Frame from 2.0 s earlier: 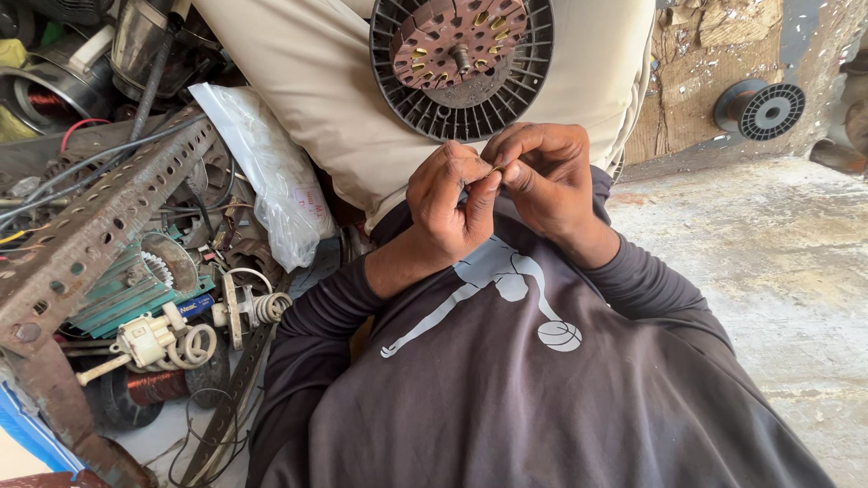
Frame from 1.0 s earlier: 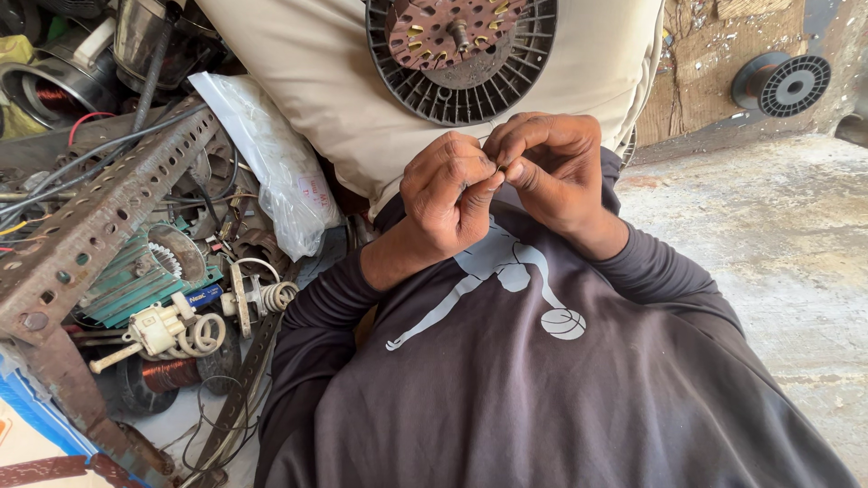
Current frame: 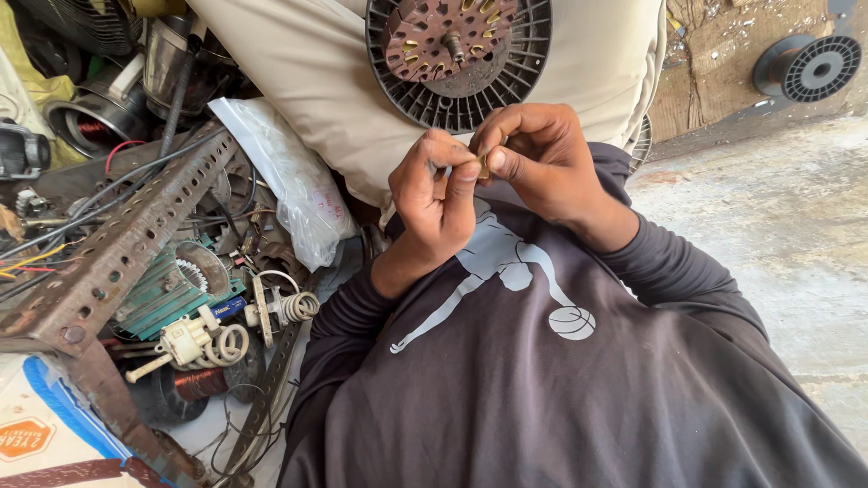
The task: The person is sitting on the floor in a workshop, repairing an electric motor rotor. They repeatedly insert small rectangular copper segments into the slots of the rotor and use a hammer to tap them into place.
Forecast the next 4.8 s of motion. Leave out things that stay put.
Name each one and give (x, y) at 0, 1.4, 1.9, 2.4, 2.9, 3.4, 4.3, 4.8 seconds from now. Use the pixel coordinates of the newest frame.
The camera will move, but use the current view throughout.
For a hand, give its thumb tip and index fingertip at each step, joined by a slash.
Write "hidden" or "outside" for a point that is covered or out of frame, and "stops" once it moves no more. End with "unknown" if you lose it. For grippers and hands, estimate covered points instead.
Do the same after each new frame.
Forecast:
slotted brown motor rotor with steel shaft: (449, 33) (449, 33) (449, 33) (449, 33) (449, 33) (449, 33) (474, 50) (476, 49)
small yellowish rectangular slot insert: (484, 163) (473, 145) (457, 140) (471, 147) (457, 149) (439, 150) hidden hidden
left hand: (474, 155)/(463, 158) (464, 143)/(461, 150) (461, 149)/(454, 138) (459, 153)/(451, 146) (454, 153)/(441, 158) (438, 147)/(421, 157) (403, 66)/(393, 35) (403, 65)/(392, 30)
right hand: (491, 156)/(485, 152) (482, 151)/(482, 151) (470, 148)/(473, 141) (485, 140)/(483, 139) (480, 137)/(483, 138) (453, 153)/(449, 144) (451, 60)/(462, 47) (455, 56)/(467, 45)

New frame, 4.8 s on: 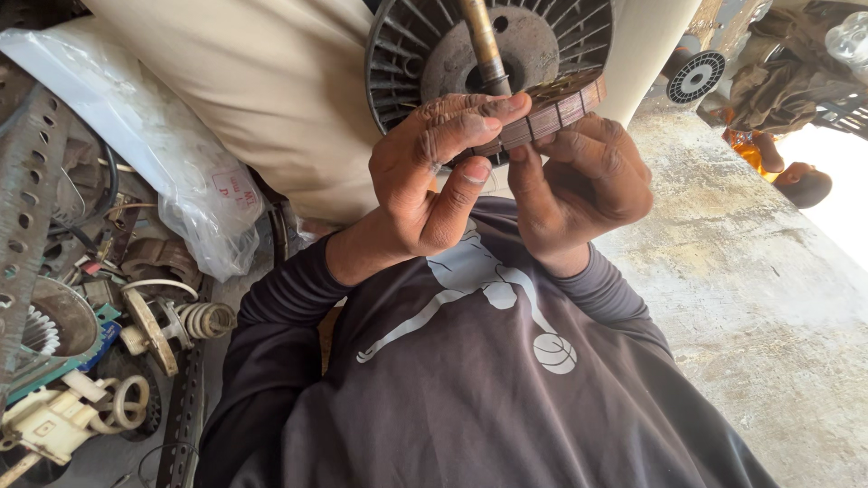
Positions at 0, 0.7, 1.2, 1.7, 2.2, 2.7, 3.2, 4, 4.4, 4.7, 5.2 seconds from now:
slotted brown motor rotor with steel shaft: (526, 118) (535, 127) (533, 153) (529, 181) (531, 182) (525, 183) (523, 193) (525, 173) (526, 169) (529, 182) (529, 184)
left hand: (481, 156)/(489, 116) (498, 170)/(498, 128) (511, 185)/(476, 151) (499, 214)/(479, 196) (498, 216)/(492, 194) (494, 217)/(488, 203) (508, 231)/(456, 132) (512, 211)/(471, 148) (516, 213)/(482, 142) (518, 230)/(490, 157) (529, 225)/(503, 162)
right hand: (526, 144)/(549, 142) (527, 158)/(549, 140) (536, 159)/(575, 162) (521, 210)/(594, 179) (501, 227)/(592, 177) (539, 228)/(593, 174) (541, 202)/(594, 173) (552, 165)/(594, 142) (532, 186)/(591, 143) (539, 195)/(600, 153) (513, 184)/(564, 170)

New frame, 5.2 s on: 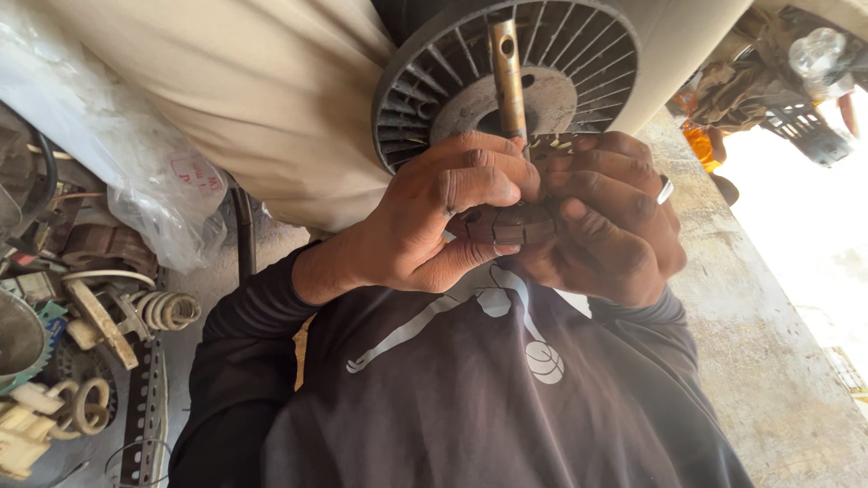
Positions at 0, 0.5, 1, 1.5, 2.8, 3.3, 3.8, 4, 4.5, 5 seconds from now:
slotted brown motor rotor with steel shaft: (523, 201) (541, 203) (449, 234) (446, 222) (440, 221) (434, 217) (434, 220) (434, 218) (440, 216) (430, 209)
left hand: (525, 250)/(511, 193) (523, 248)/(513, 199) (430, 236)/(422, 183) (424, 218)/(422, 164) (420, 195)/(421, 154) (415, 185)/(418, 147) (414, 184)/(413, 144) (412, 181)/(411, 140) (414, 182)/(415, 133) (404, 176)/(402, 119)
right hand: (516, 210)/(574, 204) (520, 222)/(544, 238) (519, 264)/(509, 256) (468, 254)/(478, 239) (475, 246)/(461, 238) (464, 248)/(454, 238) (445, 276)/(468, 241) (444, 279)/(468, 244) (460, 263)/(476, 245) (454, 258)/(462, 244)

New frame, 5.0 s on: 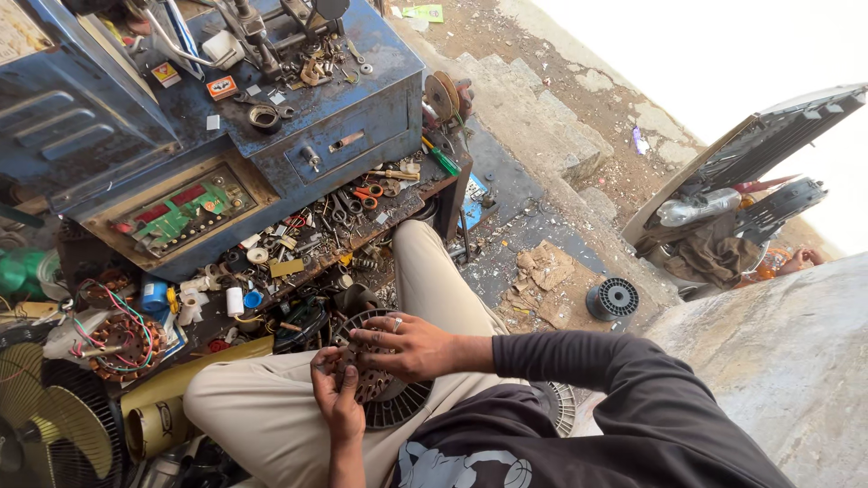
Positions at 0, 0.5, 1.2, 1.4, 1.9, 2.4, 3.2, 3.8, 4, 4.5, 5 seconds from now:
slotted brown motor rotor with steel shaft: (362, 366) (365, 367) (364, 367) (363, 370) (361, 372) (360, 371) (358, 370) (359, 371) (357, 373) (361, 339) (360, 334)
left hand: (351, 367)/(334, 349) (351, 364)/(336, 353) (349, 366)/(337, 355) (349, 366)/(337, 356) (350, 367)/(337, 356) (348, 367)/(336, 356) (347, 368)/(335, 356) (348, 368)/(335, 358) (351, 363)/(339, 354) (353, 336)/(341, 332) (338, 329)/(338, 331)
right hand: (389, 374)/(358, 358) (384, 369)/(354, 359) (391, 369)/(349, 353) (384, 369)/(346, 354) (387, 370)/(365, 367) (383, 374)/(366, 366) (386, 372)/(362, 366) (383, 372)/(367, 365) (384, 372)/(365, 362) (385, 346)/(364, 331) (273, 236)/(261, 225)

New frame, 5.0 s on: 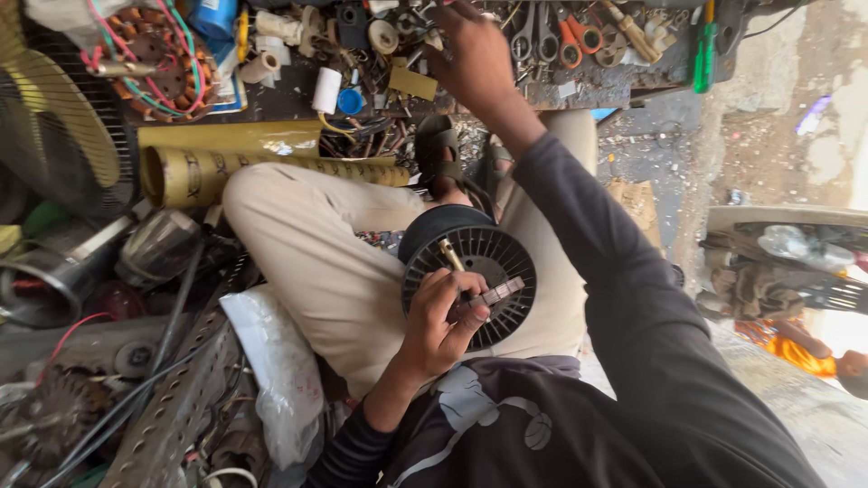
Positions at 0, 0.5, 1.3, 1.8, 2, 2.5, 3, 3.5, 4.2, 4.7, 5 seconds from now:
slotted brown motor rotor with steel shaft: (486, 298) (495, 305) (446, 358) stops
small yellowish rectangular slot insert: hidden hidden hidden hidden (463, 435) (465, 434) (466, 433) (467, 432) (474, 450) (477, 469) (489, 478)
left hand: (489, 309)/(476, 293) (497, 317)/(483, 302) outside (397, 415)/(409, 403) (437, 400)/(448, 400) (482, 461)/(479, 461) (477, 452)/(469, 452) (453, 418)/(453, 417) (474, 457)/(465, 455) (469, 470)/(463, 473) (491, 485)/(482, 484)
right hand: (435, 50)/(434, 22) (448, 40)/(447, 12) (423, 41)/(440, 43) (511, 438)/(503, 455) outside (482, 432)/(481, 432) (484, 449)/(481, 446) (483, 453)/(481, 451) (489, 454)/(480, 449) (485, 480)/(476, 474) (497, 479)/(487, 471)

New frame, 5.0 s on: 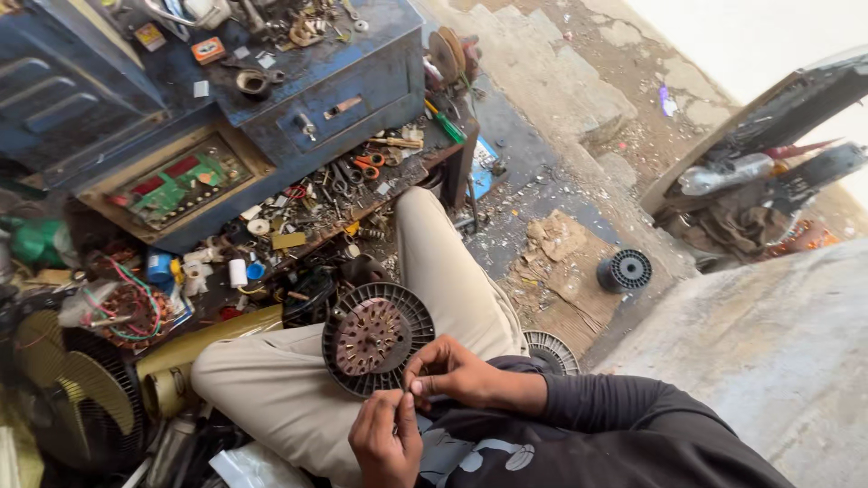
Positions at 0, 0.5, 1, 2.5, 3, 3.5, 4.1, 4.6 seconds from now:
small yellowish rectangular slot insert: (408, 389) (412, 385) hidden (412, 385) (404, 361) (390, 372) (395, 386) (397, 378)
left hand: (407, 391)/(402, 395) (410, 388)/(405, 393) (401, 386)/(399, 387) (407, 387)/(403, 389) (396, 363)/(392, 363) (387, 373)/(384, 372) (394, 386)/(389, 386) (390, 381)/(387, 385)
right hand: (414, 387)/(414, 391) (418, 385)/(418, 386) (413, 374)/(414, 379) (419, 379)/(418, 381) (417, 351)/(414, 355) (400, 369)/(398, 369) (401, 383)/(402, 386) (406, 371)/(402, 374)

